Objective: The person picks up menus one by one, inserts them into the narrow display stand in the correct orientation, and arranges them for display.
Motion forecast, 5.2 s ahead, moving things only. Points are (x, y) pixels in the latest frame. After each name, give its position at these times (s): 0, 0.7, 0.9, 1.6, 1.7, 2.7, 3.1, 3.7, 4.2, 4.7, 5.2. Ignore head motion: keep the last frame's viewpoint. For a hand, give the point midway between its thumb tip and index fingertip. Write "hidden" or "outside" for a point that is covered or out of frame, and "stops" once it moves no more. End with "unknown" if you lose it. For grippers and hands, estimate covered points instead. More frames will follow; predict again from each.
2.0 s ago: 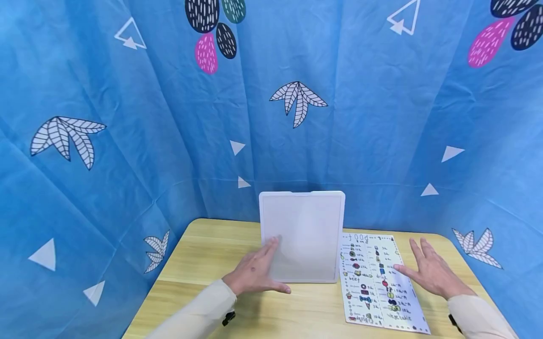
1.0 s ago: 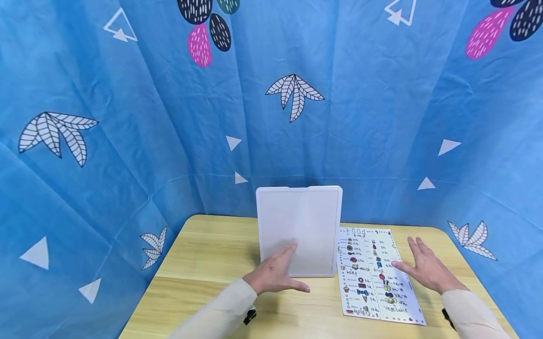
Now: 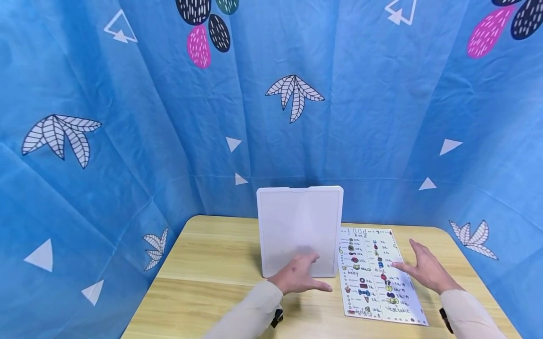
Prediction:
hand-drawn paper food menu: (373, 271) (373, 271) (373, 271) (375, 272) (375, 272) (371, 269) (370, 268) (369, 267) (370, 263) (373, 260) (375, 249)
left hand: (323, 274) (337, 281) (340, 283) (347, 290) (348, 291) (351, 292) (353, 294) (357, 299) (347, 272) (352, 264) (350, 253)
right hand: (400, 252) (400, 258) (400, 261) (399, 266) (399, 266) (398, 268) (395, 268) (393, 269) (393, 269) (394, 269) (387, 265)

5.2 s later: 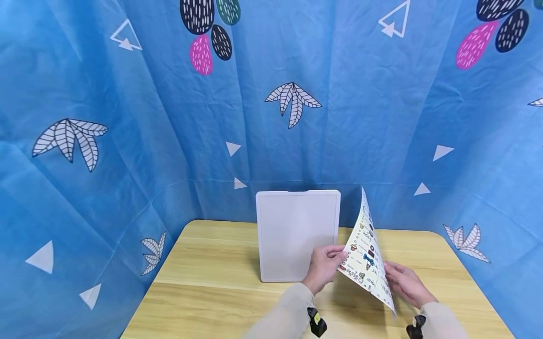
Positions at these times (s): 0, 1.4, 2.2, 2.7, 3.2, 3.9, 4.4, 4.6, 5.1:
hand-drawn paper food menu: (370, 250) (364, 224) (355, 211) (347, 205) (334, 190) (326, 182) (322, 172) (321, 168) (320, 156)
left hand: (345, 253) (310, 238) (296, 229) (289, 225) (281, 218) (277, 213) (274, 207) (272, 204) (269, 184)
right hand: (382, 266) (408, 221) (400, 206) (392, 196) (367, 209) (356, 209) (353, 199) (352, 195) (350, 185)

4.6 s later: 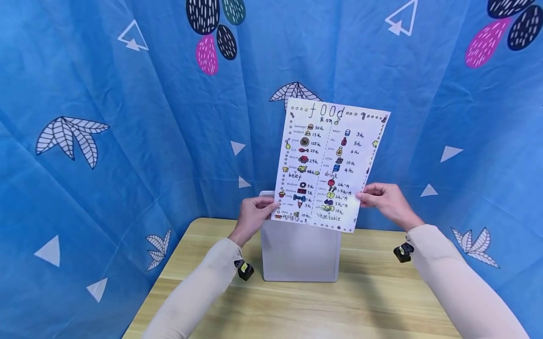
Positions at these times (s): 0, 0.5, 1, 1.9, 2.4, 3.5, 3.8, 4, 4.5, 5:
hand-drawn paper food menu: (325, 168) (324, 156) (320, 151) (308, 132) (304, 126) stops
left hand: (275, 203) (272, 183) (271, 160) (260, 147) (257, 140) stops
right hand: (355, 196) (354, 186) (351, 178) (341, 159) (335, 155) (329, 158) (331, 158) (331, 158) (325, 161) (325, 161)

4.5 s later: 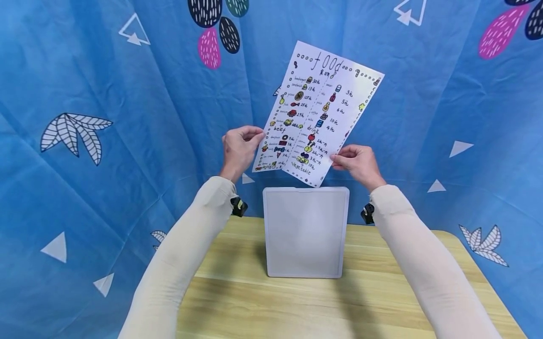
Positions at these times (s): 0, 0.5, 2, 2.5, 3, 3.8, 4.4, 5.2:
hand-drawn paper food menu: (308, 118) (308, 118) (321, 129) (317, 132) (311, 136) (306, 140) (304, 143) (303, 147)
left hand: (260, 131) (260, 132) (271, 145) (270, 149) (267, 155) (263, 163) (263, 166) (264, 170)
right hand: (329, 156) (329, 155) (350, 161) (349, 162) (348, 161) (346, 161) stops

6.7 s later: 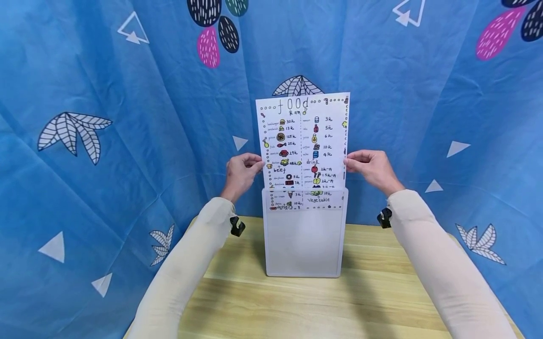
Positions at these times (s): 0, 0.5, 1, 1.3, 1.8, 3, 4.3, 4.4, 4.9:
hand-drawn paper food menu: (303, 154) (304, 159) (304, 166) (305, 169) (305, 173) (306, 179) (305, 184) stops
left hand: (260, 161) (261, 165) (261, 171) (262, 173) (263, 176) (263, 170) (263, 174) stops
right hand: (342, 160) (344, 162) (343, 167) (343, 170) (343, 174) (344, 169) (349, 128) (349, 129) (349, 136)

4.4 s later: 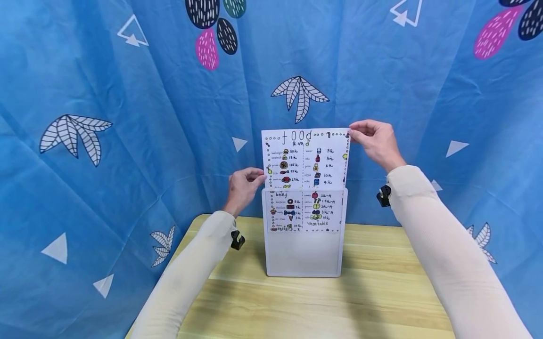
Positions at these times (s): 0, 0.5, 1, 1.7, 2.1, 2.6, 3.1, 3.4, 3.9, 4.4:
hand-drawn paper food menu: (304, 185) (304, 188) (304, 190) (305, 193) (304, 195) (303, 196) (303, 199) (303, 201) (302, 206) (302, 207)
left hand: (262, 175) (263, 177) (263, 174) (263, 177) (263, 176) (262, 176) (262, 174) (262, 174) (261, 177) (260, 158)
right hand: (347, 129) (347, 136) (346, 140) (346, 142) (346, 145) (345, 147) (344, 151) (343, 153) (341, 159) (342, 160)

